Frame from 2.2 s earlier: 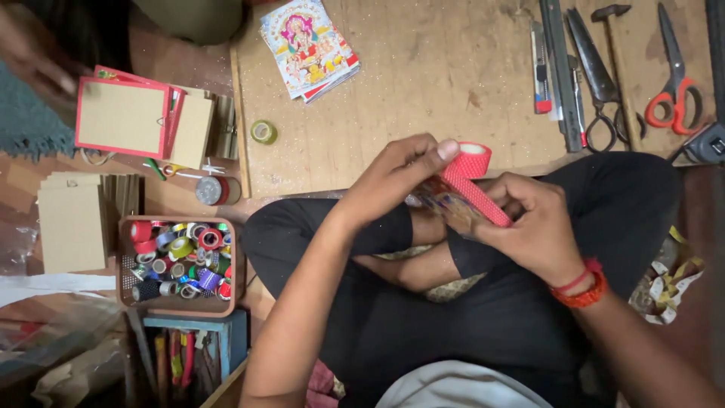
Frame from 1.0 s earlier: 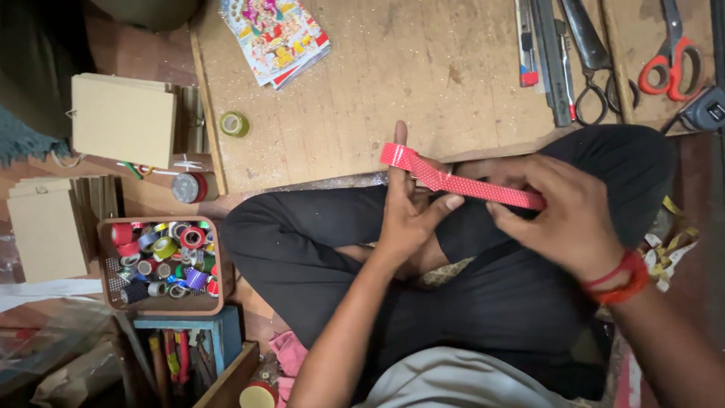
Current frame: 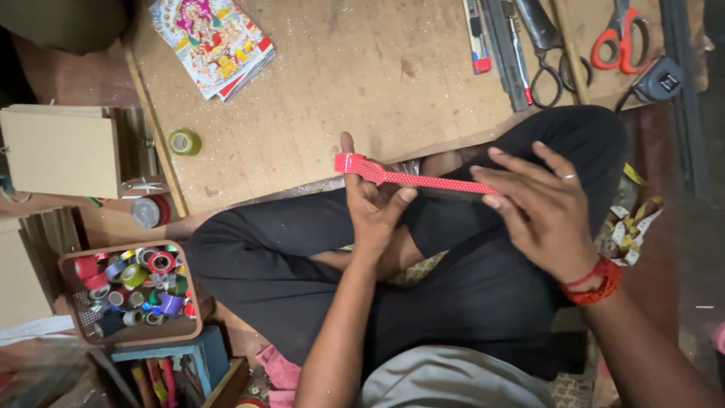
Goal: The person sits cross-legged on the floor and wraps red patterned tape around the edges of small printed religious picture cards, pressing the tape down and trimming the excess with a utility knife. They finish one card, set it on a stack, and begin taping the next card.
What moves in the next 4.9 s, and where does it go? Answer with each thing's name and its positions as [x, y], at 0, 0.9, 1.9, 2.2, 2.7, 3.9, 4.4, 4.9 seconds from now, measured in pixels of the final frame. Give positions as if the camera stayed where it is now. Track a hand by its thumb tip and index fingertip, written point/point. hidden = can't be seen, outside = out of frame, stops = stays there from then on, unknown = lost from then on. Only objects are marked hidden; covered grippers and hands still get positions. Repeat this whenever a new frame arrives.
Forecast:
red dotted tape roll: [349, 163] [336, 174] [380, 138] [323, 126] [324, 150] [317, 218] [279, 213] [221, 125]
religious picture card with red taped edges: [439, 184] [422, 206] [448, 195] [457, 205] [457, 217] [375, 289] [353, 272] [331, 137]
left hand: [412, 192]/[345, 140] [376, 201]/[346, 151] [447, 218]/[374, 106] [375, 143]/[323, 71] [398, 160]/[319, 93] [359, 232]/[317, 185] [326, 219]/[277, 175] [287, 125]/[203, 87]
right hand: [491, 194]/[480, 178] [492, 220]/[503, 202] [459, 222]/[468, 170] [458, 201]/[475, 170] [456, 208]/[474, 176] [430, 272]/[405, 234] [375, 256]/[355, 206] [355, 140]/[360, 123]

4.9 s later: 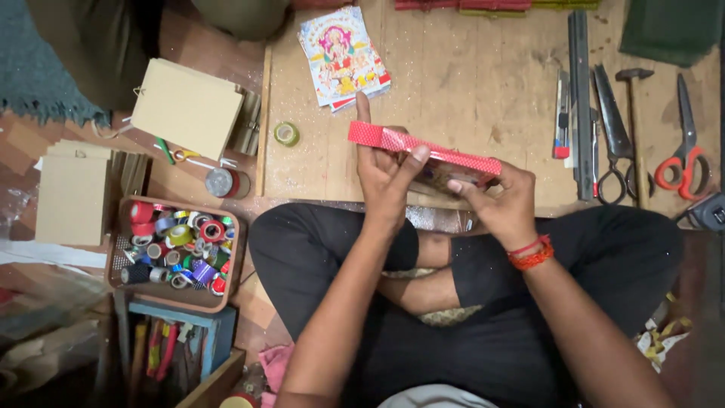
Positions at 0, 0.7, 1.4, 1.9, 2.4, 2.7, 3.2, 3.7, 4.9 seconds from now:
red dotted tape roll: [365, 134] [364, 142] [365, 139] [358, 166] [361, 174] stops
religious picture card with red taped edges: [444, 173] [438, 168] [438, 166] [435, 170] [441, 163] [441, 160] [446, 156] [446, 157] [445, 163]
utility knife with red end cap: [562, 116] [562, 116] [562, 116] [562, 116] [530, 130] [560, 148] [506, 224] [496, 221] [483, 222]
left hand: [425, 151]/[359, 101] [415, 144]/[353, 105] [413, 133]/[357, 100] [407, 157]/[342, 128] [408, 159]/[342, 139] [409, 158]/[344, 139] [416, 159]/[350, 138] [415, 158]/[351, 135] [414, 164]/[356, 139]
right hand: [455, 183]/[465, 170] [447, 153]/[449, 131] [494, 177]/[481, 158] [569, 125]/[575, 106] [527, 131]/[533, 94] [575, 145]/[561, 124] [484, 209]/[494, 171] [472, 205]/[477, 170] [465, 210]/[466, 186]

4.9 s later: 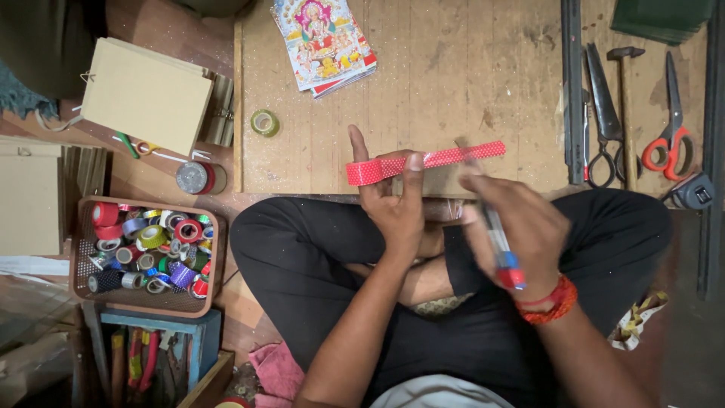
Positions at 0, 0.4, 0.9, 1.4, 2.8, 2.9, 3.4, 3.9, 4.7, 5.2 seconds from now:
religious picture card with red taped edges: [449, 156] [450, 161] [446, 159] [449, 162] [427, 169] [430, 168] [434, 163] [436, 175] [442, 175] [445, 176]
utility knife with red end cap: [493, 221] [514, 143] [519, 136] stops
left hand: [415, 159]/[351, 131] [416, 157]/[356, 124] [416, 153]/[352, 122] [416, 156]/[348, 125] [419, 174]/[356, 133] [418, 174]/[354, 134] [422, 172]/[358, 134] [421, 180]/[358, 139] stops
right hand: [475, 209]/[477, 185] [537, 179]/[537, 139] [472, 166]/[466, 147] [473, 168]/[492, 152] [426, 179]/[419, 160] [428, 177]/[437, 161] [458, 171]/[460, 156] [452, 185]/[454, 169] [470, 191]/[457, 179] [463, 186]/[452, 168]

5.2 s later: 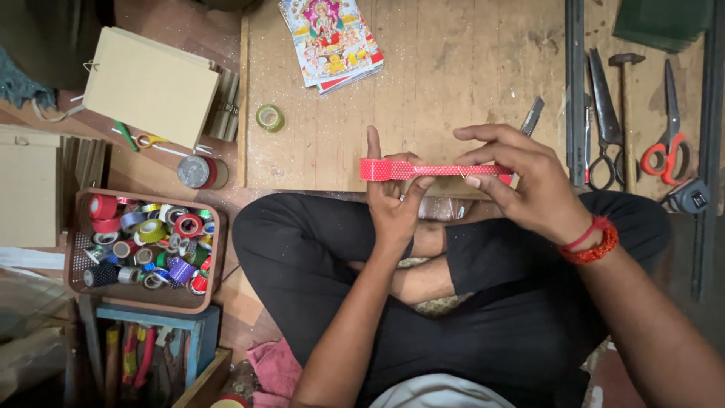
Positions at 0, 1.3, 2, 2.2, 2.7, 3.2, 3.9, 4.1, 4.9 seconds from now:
red dotted tape roll: [375, 169] [346, 155] [348, 160] [350, 161] [361, 158] [355, 164] [362, 168] [369, 164] [369, 166]
religious picture card with red taped edges: [455, 171] [465, 213] [469, 218] [471, 219] [465, 222] [464, 224] [435, 225] stops
left hand: [431, 176]/[370, 134] [396, 161]/[342, 123] [402, 168]/[344, 123] [403, 166]/[345, 120] [409, 163]/[351, 117] [405, 167]/[346, 122] [399, 172]/[358, 137] [403, 171]/[365, 137] [388, 169]/[363, 139]
right hand: [474, 181]/[463, 162] [490, 213]/[502, 194] [494, 225]/[507, 206] [495, 226]/[509, 205] [488, 228]/[501, 208] [489, 230]/[500, 212] [495, 200]/[483, 201] [484, 212]/[478, 204] [390, 179]/[391, 168]

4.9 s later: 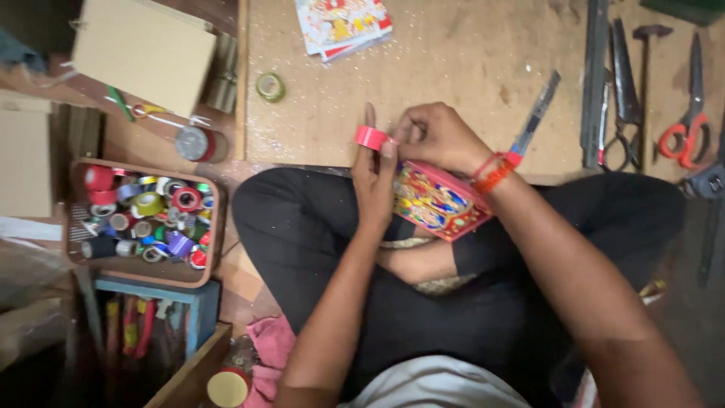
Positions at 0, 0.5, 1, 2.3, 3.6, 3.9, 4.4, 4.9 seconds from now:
red dotted tape roll: [372, 138] [354, 116] [342, 99] [346, 103] [457, 130] [413, 121] [409, 129] [410, 131]
religious picture card with red taped edges: [437, 201] [440, 171] [419, 126] [433, 133] [484, 207] [472, 195] stops
left hand: [391, 142]/[366, 110] [418, 139]/[346, 83] [398, 100]/[338, 65] [392, 126]/[333, 74] [478, 160]/[473, 134] [455, 145]/[415, 92] [451, 145]/[411, 97] [453, 144]/[403, 96]
right hand: [394, 153]/[395, 142] [451, 148]/[464, 147] [439, 123]/[432, 78] [382, 113]/[379, 101] [487, 210]/[490, 199] [487, 206]/[488, 188] [491, 203]/[495, 188] [523, 200]/[509, 160]

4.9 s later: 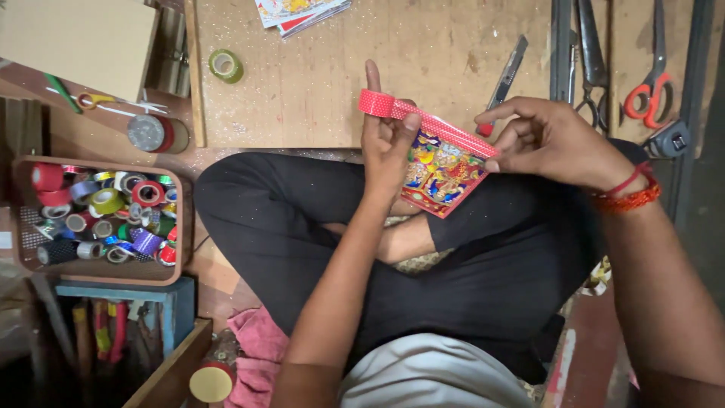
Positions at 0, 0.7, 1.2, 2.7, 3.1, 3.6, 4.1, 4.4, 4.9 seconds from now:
red dotted tape roll: [376, 103] [373, 106] [365, 113] [345, 145] [342, 148] [366, 159] [384, 164] [366, 160] [362, 145]
religious picture card with red taped edges: [443, 169] [445, 175] [421, 171] [426, 195] [426, 194] [430, 182] [443, 187] [454, 192] [436, 188]
utility knife with red end cap: [503, 86] [503, 86] [503, 86] [461, 81] [471, 59] [474, 95] stops
left hand: [421, 114]/[366, 66] [419, 124]/[371, 73] [408, 123]/[364, 78] [419, 173]/[337, 112] [415, 169]/[333, 118] [424, 160]/[351, 124] [442, 174]/[374, 126] [427, 171]/[356, 128] [404, 166]/[364, 119]
right hand: [494, 168]/[479, 128] [426, 139]/[421, 113] [432, 162]/[418, 120] [424, 135]/[398, 126] [458, 106]/[437, 99] [455, 179]/[448, 147] [453, 183]/[435, 159] [494, 191]/[486, 168] [446, 210]/[459, 197]

